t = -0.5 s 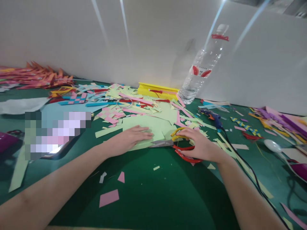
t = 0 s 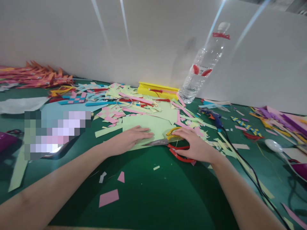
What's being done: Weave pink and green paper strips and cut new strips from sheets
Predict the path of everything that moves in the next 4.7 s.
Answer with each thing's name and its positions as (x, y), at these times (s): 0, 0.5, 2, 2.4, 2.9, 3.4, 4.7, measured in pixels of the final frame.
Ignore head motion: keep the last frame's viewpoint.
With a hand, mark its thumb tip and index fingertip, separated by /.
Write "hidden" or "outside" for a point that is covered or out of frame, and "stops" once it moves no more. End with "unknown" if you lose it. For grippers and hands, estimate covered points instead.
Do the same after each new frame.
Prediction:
red and yellow handled scissors: (169, 142) (169, 143) (172, 143) (170, 146) (165, 148) (166, 148) (172, 145)
long light green paper strip: (136, 141) (135, 141) (139, 144) (139, 145) (139, 146) (139, 146) (145, 143)
right hand: (175, 151)/(171, 136) (174, 151)/(170, 136) (179, 150)/(174, 138) (176, 153)/(172, 139) (172, 157)/(167, 141) (172, 155)/(168, 141) (180, 152)/(174, 138)

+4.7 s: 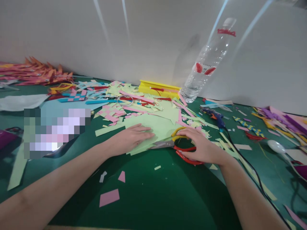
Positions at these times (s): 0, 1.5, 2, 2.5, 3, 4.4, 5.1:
red and yellow handled scissors: (174, 144) (162, 148) (158, 151) (155, 153) (159, 157) (187, 124) (190, 127)
long light green paper strip: (146, 142) (145, 142) (145, 142) (145, 142) (147, 138) (154, 130) (152, 125)
left hand: (143, 137)/(155, 137) (142, 137)/(156, 139) (143, 138)/(156, 138) (142, 138)/(156, 139) (140, 132)/(152, 131) (139, 131)/(142, 135) (142, 131)/(141, 133)
right hand: (181, 152)/(176, 137) (170, 157)/(165, 141) (165, 158)/(161, 143) (163, 161)/(158, 145) (170, 161)/(163, 146) (191, 126)/(194, 115) (165, 141)/(161, 134)

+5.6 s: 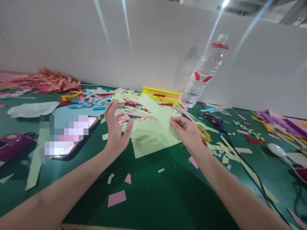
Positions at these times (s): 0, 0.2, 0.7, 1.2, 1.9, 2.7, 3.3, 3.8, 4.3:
long light green paper strip: (157, 114) (154, 125) (151, 129) (145, 124) (137, 129) (133, 124) (144, 123) (135, 126) (128, 123)
left hand: (134, 120)/(128, 104) (141, 125)/(142, 120) (147, 138)/(143, 146) (155, 145)/(153, 134) (146, 130)/(149, 129) (137, 121)/(140, 121) (145, 125)/(144, 126) (150, 132)/(148, 128) (151, 135)/(150, 131)
right hand: (170, 122)/(169, 122) (164, 124)/(163, 124) (160, 132)/(159, 132) (158, 135)/(156, 136) (157, 137)/(155, 135) (156, 138)/(157, 134) (163, 131)/(161, 131) (158, 136)/(156, 137) (153, 142)/(157, 132)

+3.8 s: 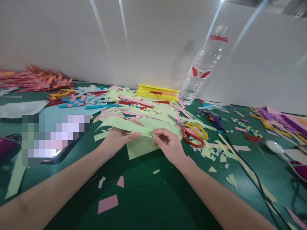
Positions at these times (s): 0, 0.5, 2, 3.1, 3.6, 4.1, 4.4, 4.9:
long light green paper strip: (127, 126) (120, 122) (117, 120) (149, 120) (175, 138) (178, 134) (179, 134) (183, 132)
left hand: (143, 132)/(142, 127) (144, 135)/(144, 130) (144, 134)/(141, 133) (129, 119)/(126, 118) (146, 138)/(143, 136) (148, 143)/(148, 133) (149, 143)/(148, 143) (149, 145)/(150, 145)
right hand: (153, 136)/(151, 137) (147, 143)/(152, 132) (148, 141)/(147, 145) (168, 122)/(169, 124) (149, 142)/(150, 135) (152, 138)/(156, 138) (148, 143)/(151, 139) (149, 140)/(150, 144)

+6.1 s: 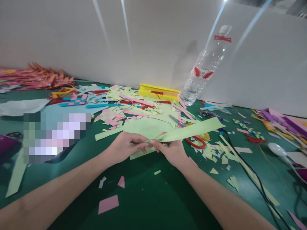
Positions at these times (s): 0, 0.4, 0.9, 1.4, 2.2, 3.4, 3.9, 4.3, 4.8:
long light green paper strip: (185, 132) (185, 132) (185, 132) (185, 132) (181, 133) (176, 126) (177, 125) (171, 126) (170, 126)
right hand: (150, 141)/(153, 146) (150, 141)/(154, 146) (149, 142)/(153, 145) (149, 142)/(153, 144) (152, 138)/(154, 141) (158, 130)/(159, 141) (159, 130)/(162, 140) (166, 125)/(168, 134) (167, 125)/(170, 136)

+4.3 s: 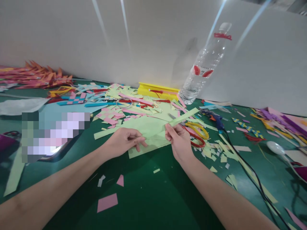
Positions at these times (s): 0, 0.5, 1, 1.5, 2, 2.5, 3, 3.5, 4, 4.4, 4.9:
long light green paper strip: (170, 125) (169, 125) (169, 125) (169, 125) (166, 125) (162, 126) (159, 126) (154, 123) (164, 122) (175, 128) (159, 129)
left hand: (146, 139)/(145, 146) (147, 140)/(145, 147) (144, 139)/(144, 145) (145, 139)/(144, 145) (143, 138)/(142, 144) (139, 136)/(139, 143) (137, 135)/(135, 141) (132, 132)/(130, 137) (142, 135)/(139, 141) (149, 142)/(145, 151) (139, 140)/(134, 146)
right hand: (165, 124)/(167, 132) (166, 124)/(169, 135) (172, 120)/(173, 128) (172, 120)/(175, 129) (178, 117)/(180, 124) (182, 116)/(184, 121) (182, 115)/(184, 120) (191, 111)/(191, 115) (158, 134)/(158, 136) (149, 140)/(154, 149) (179, 117)/(181, 123)

